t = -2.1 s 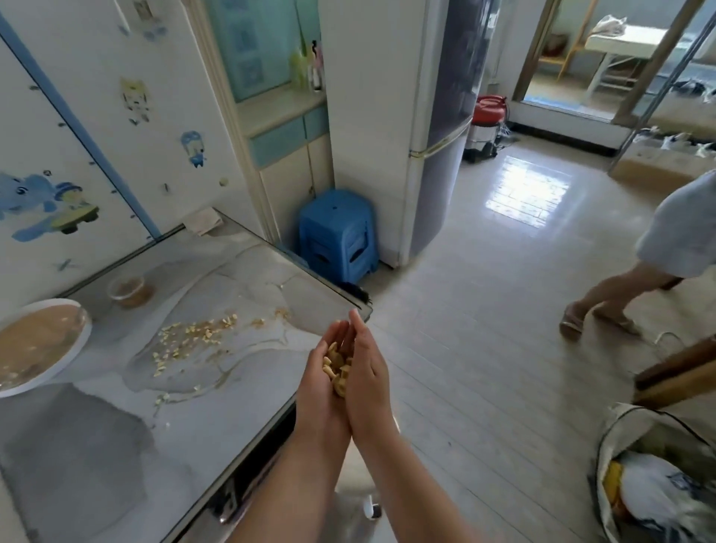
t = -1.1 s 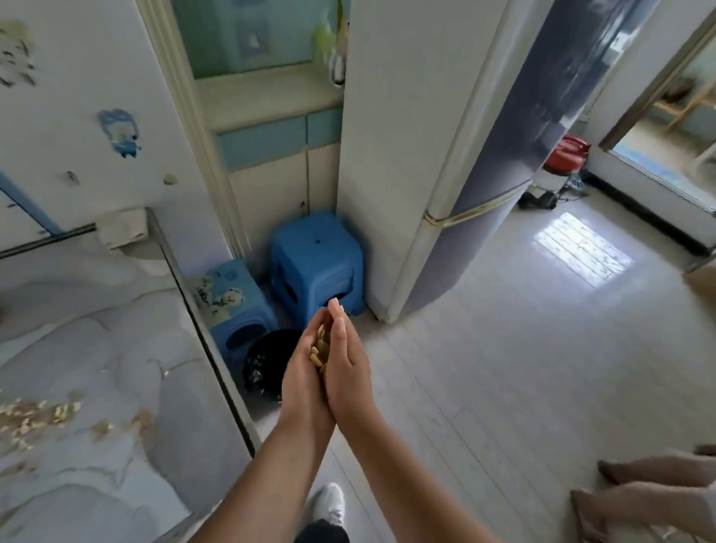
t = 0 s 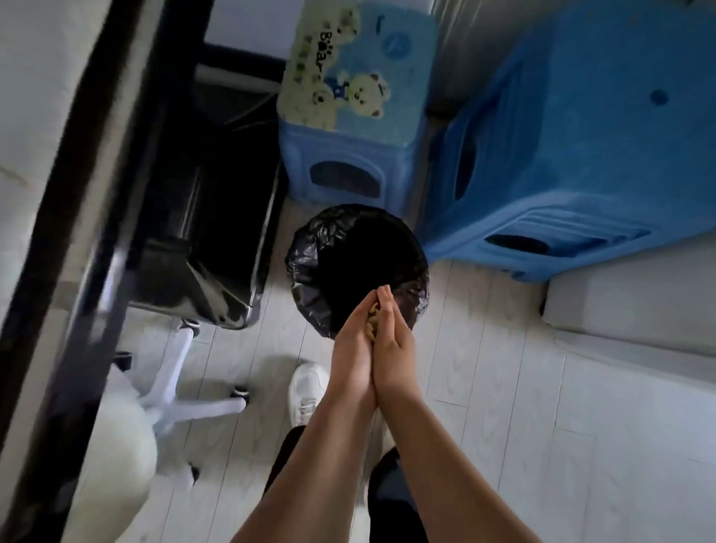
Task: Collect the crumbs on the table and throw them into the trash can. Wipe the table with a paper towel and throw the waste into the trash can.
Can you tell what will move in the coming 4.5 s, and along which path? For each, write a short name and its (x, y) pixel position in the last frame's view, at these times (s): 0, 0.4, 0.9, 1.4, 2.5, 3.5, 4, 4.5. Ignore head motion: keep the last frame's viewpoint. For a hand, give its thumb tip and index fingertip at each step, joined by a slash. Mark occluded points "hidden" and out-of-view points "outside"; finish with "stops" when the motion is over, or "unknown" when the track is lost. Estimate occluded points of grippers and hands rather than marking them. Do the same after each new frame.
handful of yellow crumbs: (373, 321) (357, 286) (358, 262) hidden hidden hidden hidden hidden
right hand: (385, 301)/(378, 285) (372, 270)/(350, 273) (385, 259)/(364, 260) (394, 248)/(374, 253) unknown

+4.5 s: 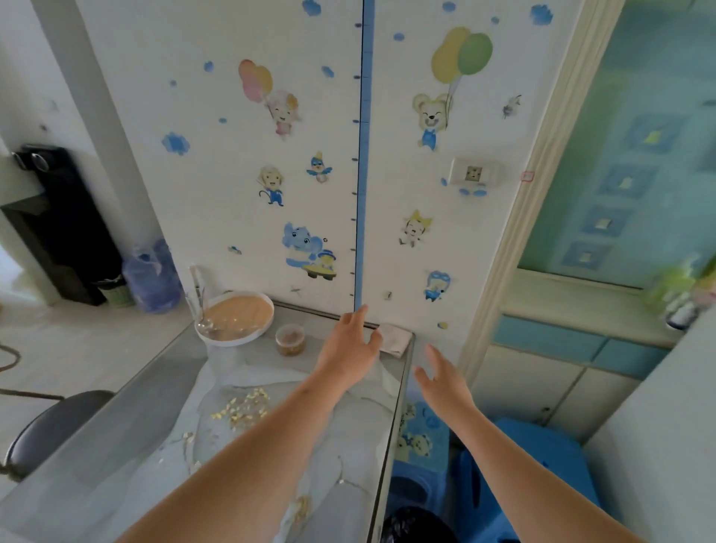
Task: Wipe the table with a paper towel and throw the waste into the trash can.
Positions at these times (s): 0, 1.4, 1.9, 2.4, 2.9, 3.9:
white paper towel: (393, 339) (396, 312) (381, 271) (315, 332) (320, 440) (300, 404)
left hand: (379, 327)/(365, 301) (381, 310)/(378, 308) (380, 277)/(383, 260) (289, 281)/(285, 255) (316, 281)/(320, 280) (188, 271)/(198, 274)
right hand: (415, 361)/(427, 339) (400, 309)/(408, 315) (389, 269)/(383, 276) (363, 245)/(338, 257) (366, 251)/(382, 255) (445, 307)/(454, 331)

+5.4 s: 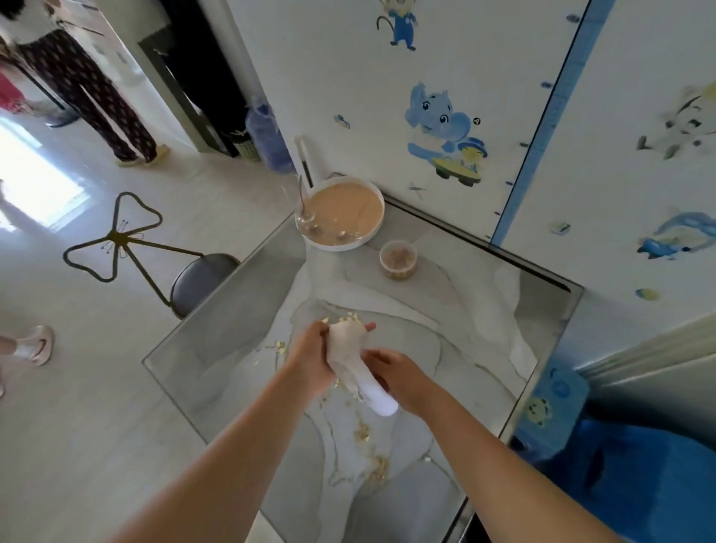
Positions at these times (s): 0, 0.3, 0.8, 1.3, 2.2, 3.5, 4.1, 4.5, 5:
scattered yellow and brown crumbs: (351, 386) (351, 386) (351, 386) (351, 386) (351, 386) (351, 386) (333, 365) (339, 366) (322, 361)
white paper towel: (355, 364) (340, 370) (310, 374) (285, 374) (240, 231) (288, 297) (248, 344) (306, 353) (287, 308)
left hand: (331, 332)/(353, 332) (326, 336)/(348, 332) (285, 335)/(303, 339) (273, 326)/(282, 329) (162, 231)/(161, 232) (273, 327)/(280, 319) (242, 394)/(248, 381) (324, 394)/(322, 390) (272, 323)/(260, 332)
right hand: (361, 354)/(354, 361) (339, 369)/(336, 374) (359, 384)/(354, 382) (303, 382)/(301, 353) (281, 185)/(281, 184) (312, 304)/(309, 299) (289, 336)/(269, 340) (327, 328)/(318, 338) (308, 289)/(301, 283)

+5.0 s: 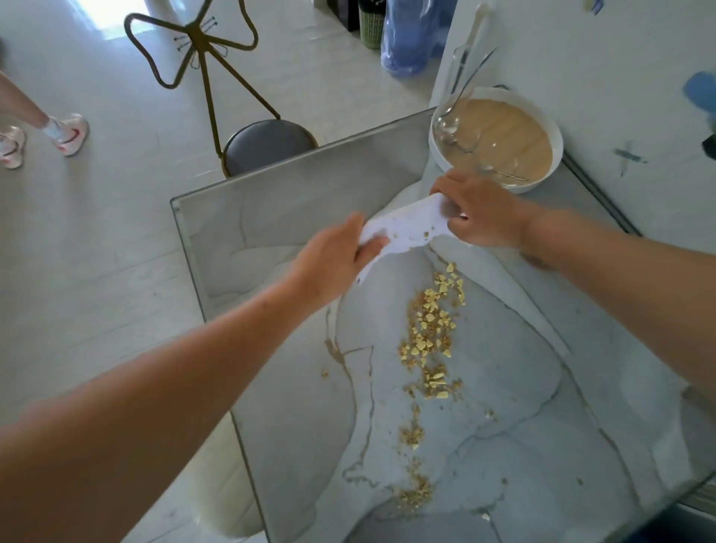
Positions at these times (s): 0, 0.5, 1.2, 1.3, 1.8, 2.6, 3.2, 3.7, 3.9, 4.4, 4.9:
scattered yellow and brown crumbs: (431, 330) (433, 328) (424, 358) (424, 365) (416, 437) (427, 420) (427, 420) (440, 427) (440, 429) (415, 463) (412, 454)
white paper towel: (407, 226) (434, 248) (431, 301) (429, 316) (428, 401) (369, 294) (380, 366) (458, 390) (479, 399) (446, 441) (469, 347)
left hand: (383, 236)/(357, 240) (392, 257)/(403, 252) (387, 312)/(427, 301) (386, 325)/(427, 314) (389, 403)/(432, 401) (325, 284)/(337, 284) (353, 385)/(346, 379) (426, 406)/(417, 386) (445, 406)/(439, 385) (428, 414)/(422, 403) (441, 347)/(427, 337)
right hand: (451, 215)/(437, 201) (473, 259)/(448, 243) (471, 333)/(445, 305) (468, 349)/(443, 318) (472, 415)/(432, 395) (417, 292)/(397, 282) (419, 349)/(389, 347) (501, 390)/(474, 371) (517, 414)/(497, 387) (467, 471)/(460, 448) (501, 357)/(494, 354)

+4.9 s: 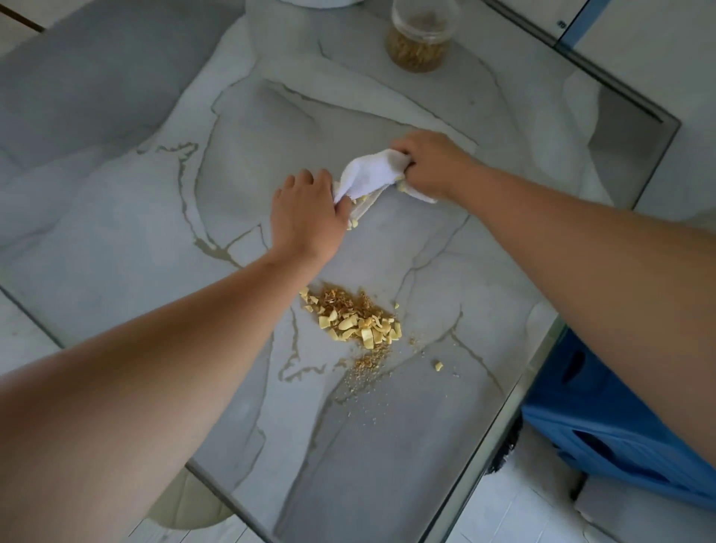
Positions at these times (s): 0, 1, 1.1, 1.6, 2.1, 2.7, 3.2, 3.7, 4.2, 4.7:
scattered yellow and brown crumbs: (354, 320) (354, 320) (354, 320) (354, 320) (354, 320) (354, 320) (354, 320) (354, 320) (355, 324) (392, 368)
white paper towel: (373, 179) (466, 111) (479, 122) (482, 229) (426, 229) (427, 97) (390, 223) (348, 199) (339, 285) (369, 350)
left hand: (341, 192)/(323, 192) (430, 133)/(448, 100) (436, 137)/(463, 107) (435, 221)/(471, 205) (368, 204)/(384, 203) (368, 90)/(364, 96) (354, 215)/(357, 204) (306, 197)/(304, 193) (303, 291)/(293, 275) (335, 387)/(325, 373)
right hand: (410, 176)/(401, 175) (503, 108)/(488, 99) (518, 127)/(504, 118) (488, 268)/(495, 263) (459, 241)/(472, 245) (478, 85)/(465, 87) (408, 231)/(411, 227) (387, 192)/(381, 189) (369, 283)/(367, 272) (401, 332)/(385, 317)

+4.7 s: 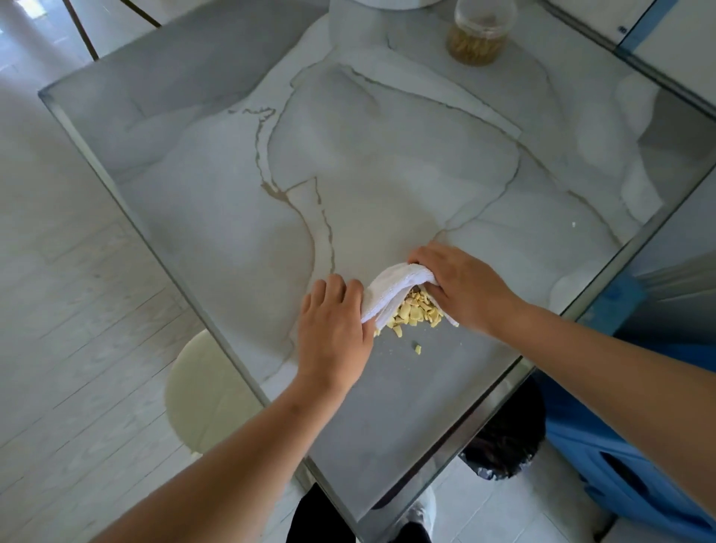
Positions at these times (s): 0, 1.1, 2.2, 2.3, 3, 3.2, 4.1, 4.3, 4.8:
handful of yellow crumbs: hidden hidden (488, 399) (496, 401) (498, 490) (483, 518) hidden hidden hidden
scattered yellow and brown crumbs: (413, 310) (429, 338) (429, 338) (429, 338) (429, 338) (429, 338) (442, 341) (447, 350) (486, 427)
white paper towel: (394, 288) (406, 323) (406, 323) (406, 323) (406, 323) (406, 323) (460, 304) (472, 318) (512, 409)
pink trash can with black liner: (506, 434) (506, 434) (486, 417) (494, 423) (504, 503) (484, 519) (486, 512) (494, 508) (506, 530)
left hand: (360, 316)/(352, 306) (592, 353)/(581, 304) (462, 368)/(450, 358) (462, 375)/(450, 364) (441, 455)/(417, 446) (421, 488)/(394, 453) (447, 325)/(451, 284) (454, 337)/(466, 307) (497, 424)/(511, 393)
right hand: (426, 280)/(413, 265) (589, 305)/(570, 278) (506, 463)/(499, 459) (523, 469)/(519, 464) (578, 537)/(563, 530) outside (541, 474)/(538, 489) (550, 470)/(550, 495) (564, 480)/(566, 508)

